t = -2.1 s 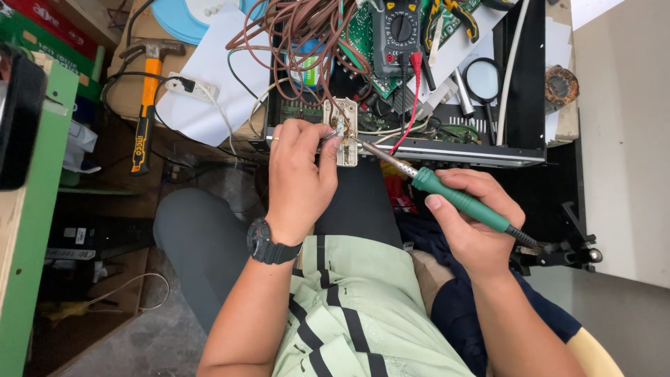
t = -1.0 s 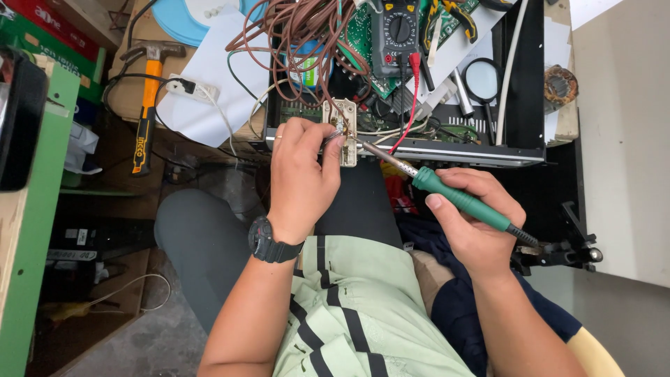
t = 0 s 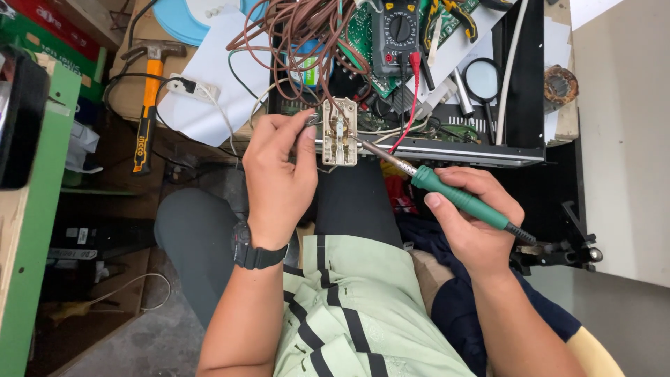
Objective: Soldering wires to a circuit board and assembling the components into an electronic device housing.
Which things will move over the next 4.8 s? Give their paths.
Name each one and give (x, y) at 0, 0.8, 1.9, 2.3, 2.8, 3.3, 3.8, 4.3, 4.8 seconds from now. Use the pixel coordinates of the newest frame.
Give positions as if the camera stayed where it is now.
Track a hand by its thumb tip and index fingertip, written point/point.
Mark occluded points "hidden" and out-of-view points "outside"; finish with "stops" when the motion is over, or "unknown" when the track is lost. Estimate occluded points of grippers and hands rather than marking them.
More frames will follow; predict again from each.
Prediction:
green-handled soldering iron: (440, 186) (444, 185) (440, 186) (441, 186) (441, 185) (439, 186) (438, 185) (439, 185) (477, 172)
right hand: (432, 192)/(447, 178) (437, 190)/(452, 176) (434, 190)/(449, 176) (433, 190)/(449, 175) (434, 191)/(449, 175) (432, 191)/(446, 176) (432, 191)/(447, 175) (432, 191)/(446, 175) (475, 177)/(490, 162)

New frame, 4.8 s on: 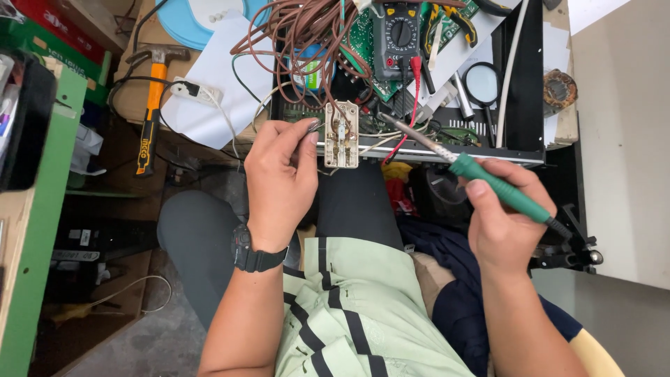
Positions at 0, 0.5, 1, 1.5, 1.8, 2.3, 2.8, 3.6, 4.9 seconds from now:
green-handled soldering iron: (477, 175) outside (637, 107) (635, 102) (633, 82) (609, 94) stops
small coil of solder wire: (313, 127) (316, 127) (356, 134) (372, 136) (375, 136) (386, 129) (393, 142) hidden hidden
left hand: (310, 137)/(314, 120) (312, 138)/(311, 124) (353, 140)/(353, 131) (369, 142)/(370, 129) (369, 144)/(374, 130) (377, 140)/(386, 119) (388, 151)/(384, 129) (364, 138)/(371, 119) (228, 39)/(216, 18)
right hand: (475, 180)/(490, 165) outside (638, 98)/(669, 95) (631, 92)/(660, 90) (621, 78)/(666, 69) (562, 105)/(588, 87) (413, 153)/(406, 133) (467, 118)/(465, 115) unknown

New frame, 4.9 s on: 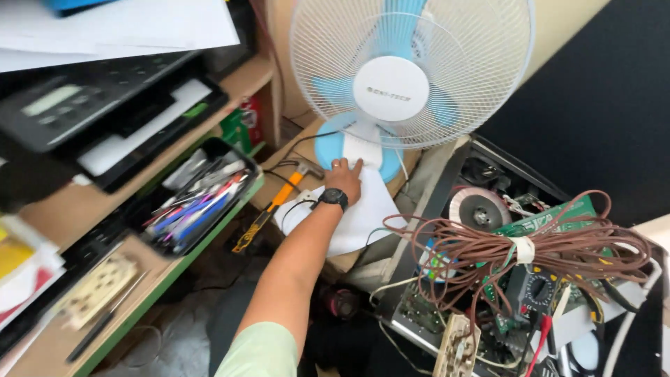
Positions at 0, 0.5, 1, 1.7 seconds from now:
opened cream power socket housing: (457, 348) (457, 348) (452, 353) (442, 343)
left hand: (359, 182)/(358, 164) (361, 186)/(358, 162) (382, 363)/(386, 349) (425, 367)/(427, 357)

